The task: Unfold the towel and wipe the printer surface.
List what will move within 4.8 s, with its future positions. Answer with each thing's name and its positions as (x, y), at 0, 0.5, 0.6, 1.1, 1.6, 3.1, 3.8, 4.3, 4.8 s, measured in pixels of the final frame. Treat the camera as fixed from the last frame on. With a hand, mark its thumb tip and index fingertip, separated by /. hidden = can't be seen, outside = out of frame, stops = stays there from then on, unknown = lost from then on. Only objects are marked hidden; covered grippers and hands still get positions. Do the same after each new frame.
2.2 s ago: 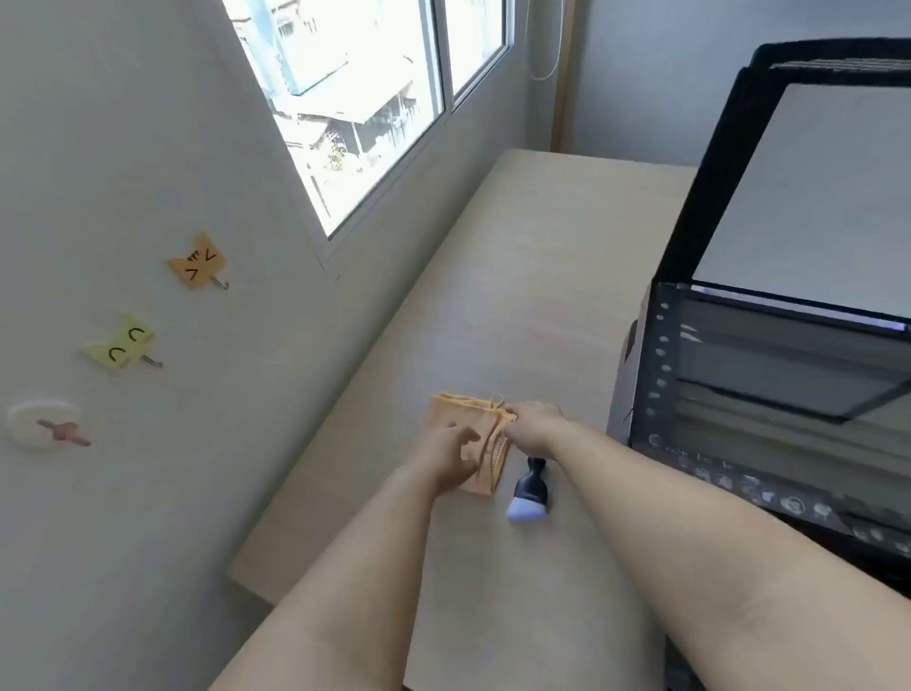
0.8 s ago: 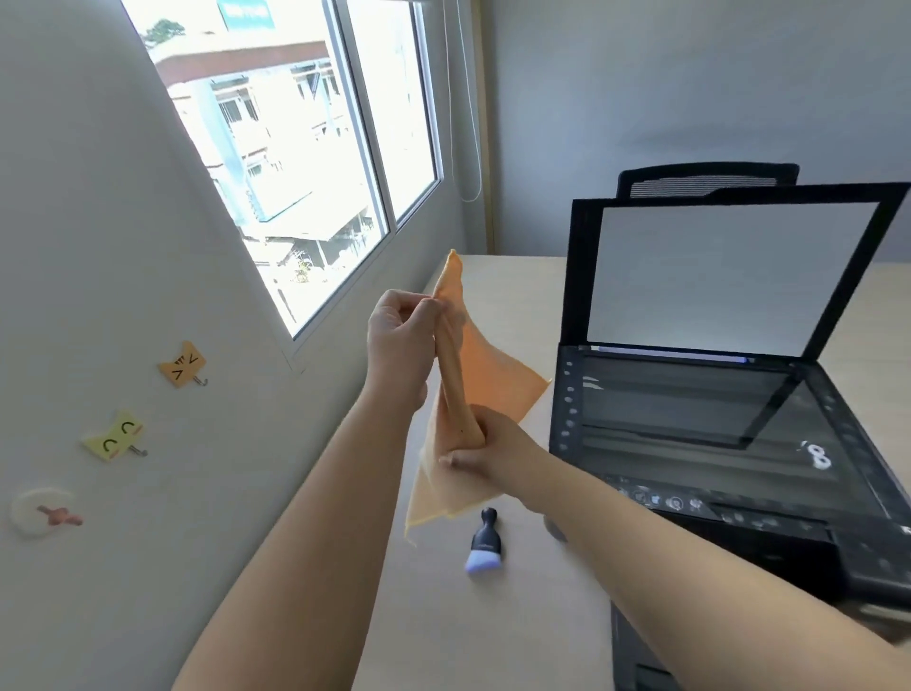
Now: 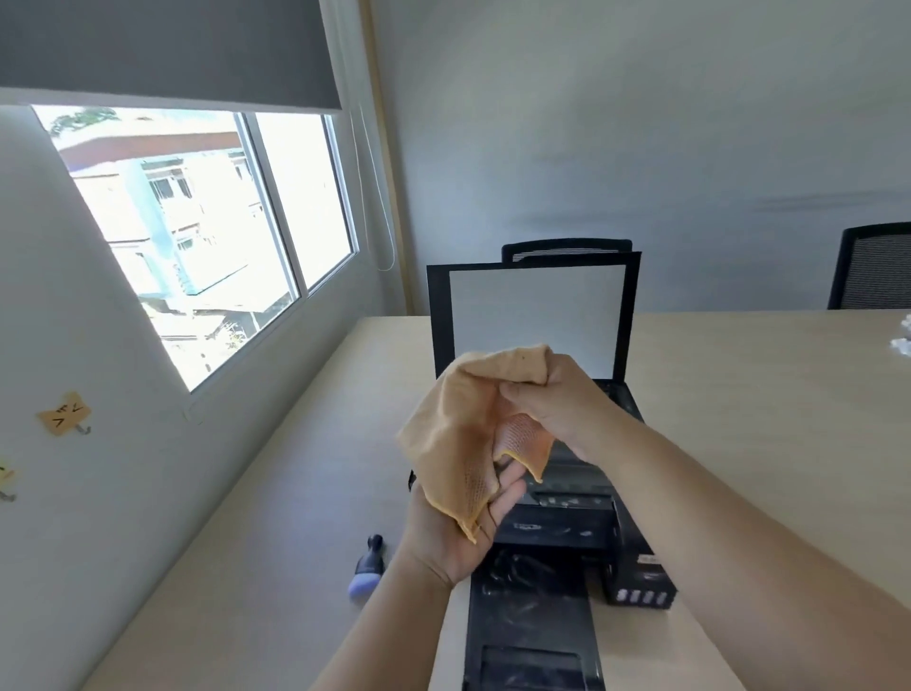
orange towel: (467, 425) (512, 438) (516, 441) (539, 481) (442, 491) (514, 484) (448, 479) (426, 478) (417, 450)
left hand: (459, 446)/(506, 443) (525, 449)/(546, 459) (512, 462)/(533, 459) (430, 488)/(437, 473) (403, 455)/(412, 448) (387, 444)/(398, 445) (393, 464)/(409, 457) (395, 459)/(411, 452) (398, 451)/(411, 439)
right hand: (499, 389)/(471, 364) (496, 458)/(490, 412) (508, 450)/(495, 415) (548, 504)/(525, 504) (449, 567)/(428, 539) (517, 523)/(493, 514) (441, 514)/(428, 501) (424, 521)/(409, 505) (405, 460)/(403, 453)

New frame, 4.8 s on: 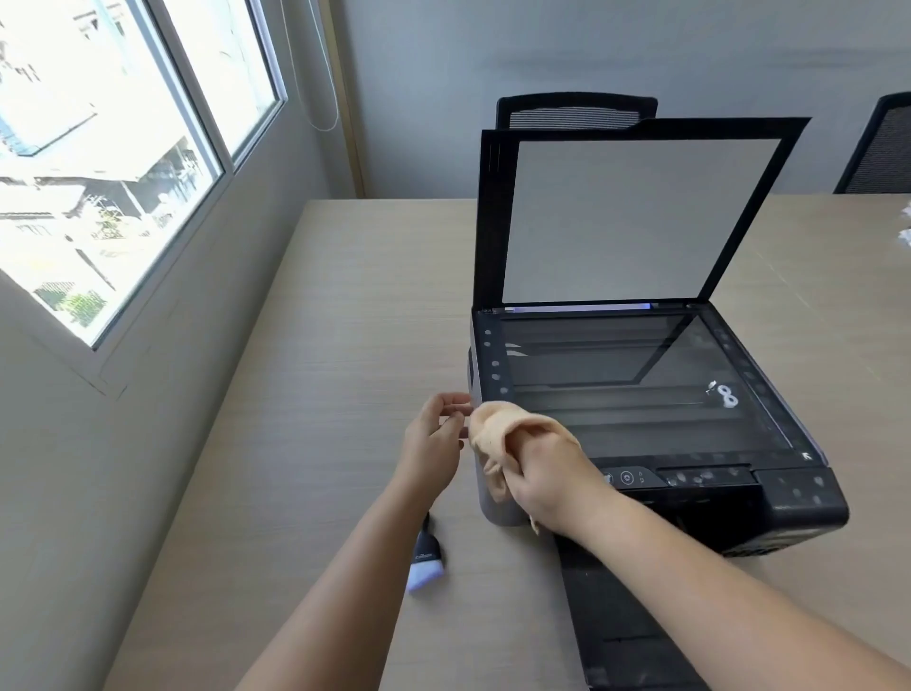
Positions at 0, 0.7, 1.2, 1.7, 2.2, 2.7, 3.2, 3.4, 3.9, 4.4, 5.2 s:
orange towel: (505, 432) (484, 324) (488, 359) (483, 319) (482, 317) (509, 435) (660, 483) (670, 486) (696, 490) (717, 485) (775, 495)
left hand: (453, 417)/(472, 404) (477, 405)/(480, 379) (481, 406)/(487, 384) (480, 407)/(483, 383) (480, 408)/(482, 384) (475, 417)/(489, 402) (490, 433)/(489, 395) (498, 436)/(493, 395) (558, 443)/(567, 409) (610, 457)/(612, 430) (613, 457)/(620, 434)
right hand: (495, 451)/(479, 433) (495, 342)/(484, 330) (502, 380)/(486, 378) (502, 340)/(484, 332) (478, 333)/(471, 338) (496, 467)/(482, 432) (671, 535)/(647, 532) (670, 544)/(646, 532) (696, 555)/(671, 519) (705, 507)/(684, 472) (756, 568)/(733, 528)

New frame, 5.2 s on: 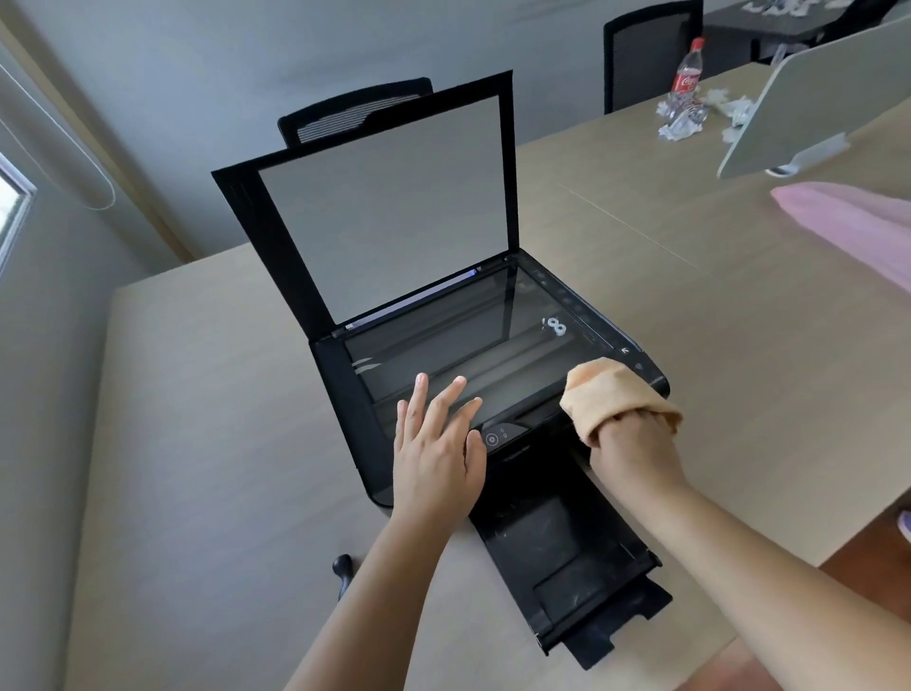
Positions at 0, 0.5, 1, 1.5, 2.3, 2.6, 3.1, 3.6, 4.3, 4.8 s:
orange towel: (612, 395) (594, 394) (607, 390) (589, 391) (665, 360) (708, 375) (656, 400) (640, 374) (636, 362) (597, 327)
left hand: (469, 429)/(473, 404) (485, 416)/(487, 393) (488, 418)/(486, 395) (490, 420)/(488, 394) (489, 421)/(486, 384) (528, 421)/(525, 389) (564, 414)/(562, 384) (561, 411)/(559, 380) (562, 381)/(536, 348) (554, 363)/(520, 337)
right hand: (620, 462)/(594, 437) (576, 424)/(558, 392) (591, 435)/(576, 399) (575, 429)/(561, 394) (686, 352)/(694, 338) (708, 383)/(699, 389) (666, 419)/(655, 410) (643, 381)/(633, 375) (632, 371)/(616, 335) (608, 331)/(596, 335)

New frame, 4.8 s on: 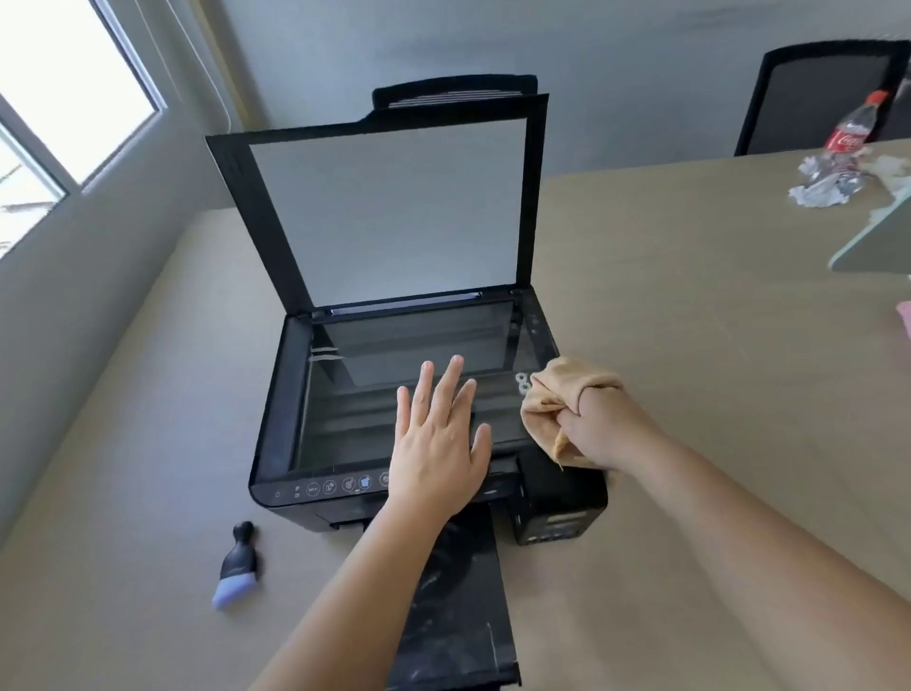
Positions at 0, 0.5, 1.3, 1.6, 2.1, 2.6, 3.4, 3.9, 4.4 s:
orange towel: (561, 399) (532, 334) (522, 314) (528, 320) (532, 331) (538, 347) (553, 465) (585, 502) (449, 610)
left hand: (484, 423)/(466, 382) (469, 403)/(437, 362) (471, 406)/(441, 362) (473, 406)/(442, 362) (473, 404)/(444, 359) (469, 407)/(440, 364) (456, 446)/(432, 399) (358, 480)/(335, 432) (305, 485)/(306, 430)
right hand: (568, 409)/(560, 407) (549, 342)/(534, 350) (541, 307)/(519, 307) (548, 315)/(519, 313) (549, 322)/(541, 323) (555, 343)/(532, 336) (500, 544)/(494, 489) (585, 523)/(566, 532) (476, 559)/(458, 539)

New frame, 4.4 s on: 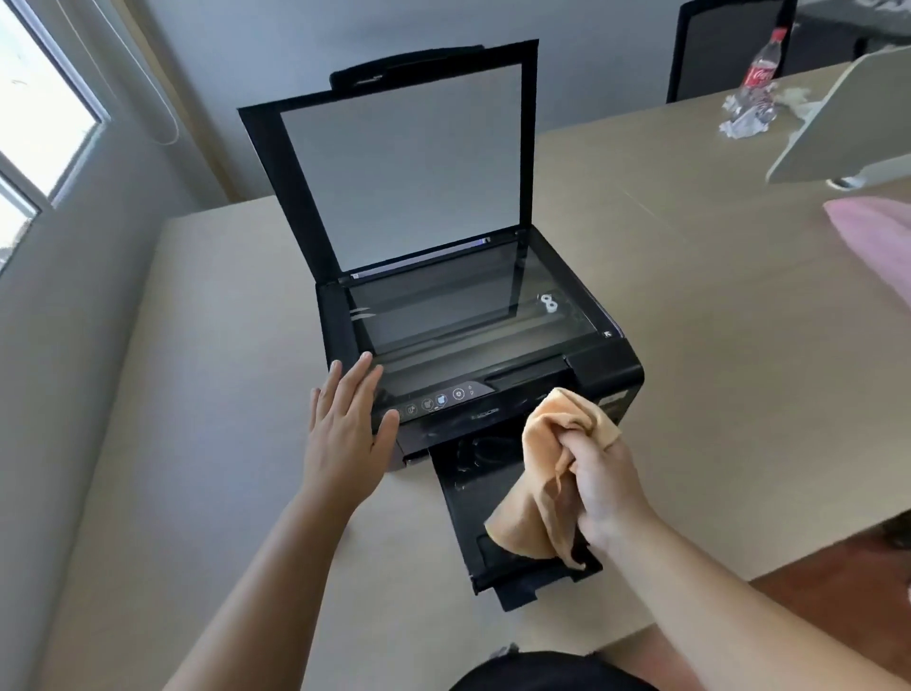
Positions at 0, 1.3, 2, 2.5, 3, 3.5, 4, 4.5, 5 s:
orange towel: (549, 470) (477, 423) (431, 440) (408, 441) (389, 455) (392, 459) (521, 413) (581, 414) (583, 435)
left hand: (391, 411)/(378, 367) (439, 393)/(444, 357) (412, 385)/(418, 351) (378, 376)/(399, 352) (348, 404)/(391, 356) (351, 411)/(397, 361) (391, 413)/(434, 376) (433, 410)/(479, 385) (432, 408)/(475, 386)
right hand: (561, 428)/(545, 413) (518, 391)/(516, 380) (461, 406)/(444, 403) (443, 406)/(422, 408) (434, 417)/(403, 413) (429, 422)/(409, 411) (561, 382)/(545, 370) (582, 440)/(570, 418) (575, 456)/(551, 417)

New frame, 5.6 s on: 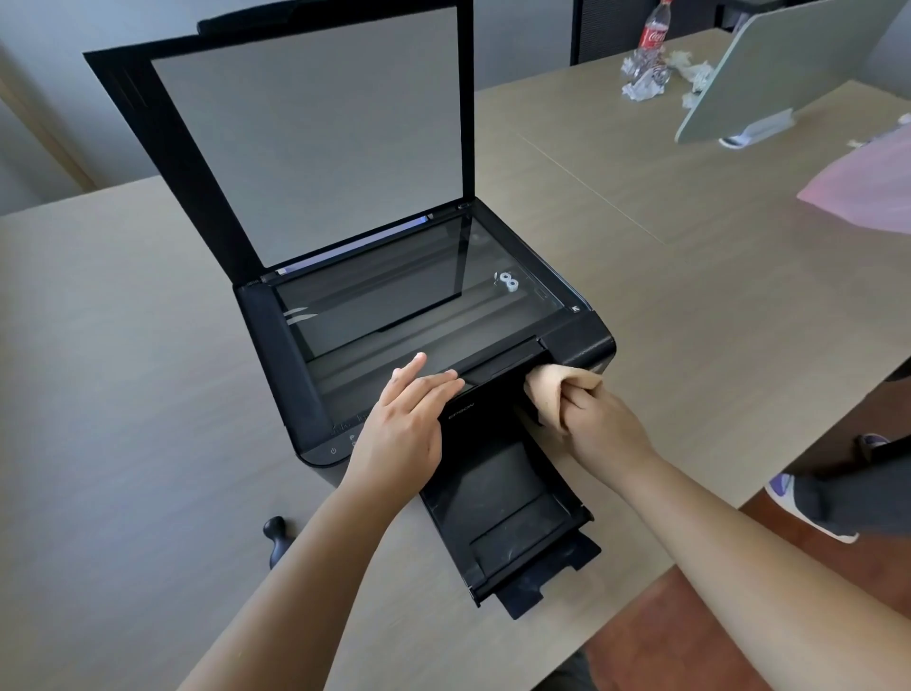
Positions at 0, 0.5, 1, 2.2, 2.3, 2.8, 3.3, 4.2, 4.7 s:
orange towel: (555, 388) (550, 379) (531, 382) (498, 367) (479, 376) (520, 365) (510, 366) (542, 356) (541, 413)
left hand: (417, 410)/(454, 384) (417, 413)/(452, 387) (418, 411)/(453, 386) (432, 400)/(426, 369) (430, 401)/(426, 369) (430, 402)/(429, 369) (430, 402)/(428, 371) (430, 404)/(430, 376) (429, 409)/(431, 378)
right hand: (584, 429)/(558, 409) (567, 407)/(543, 382) (534, 407)/(524, 381) (518, 397)/(493, 373) (496, 406)/(468, 382) (528, 378)/(521, 364) (511, 374)/(513, 371) (566, 384)/(548, 365) (564, 443)/(534, 422)

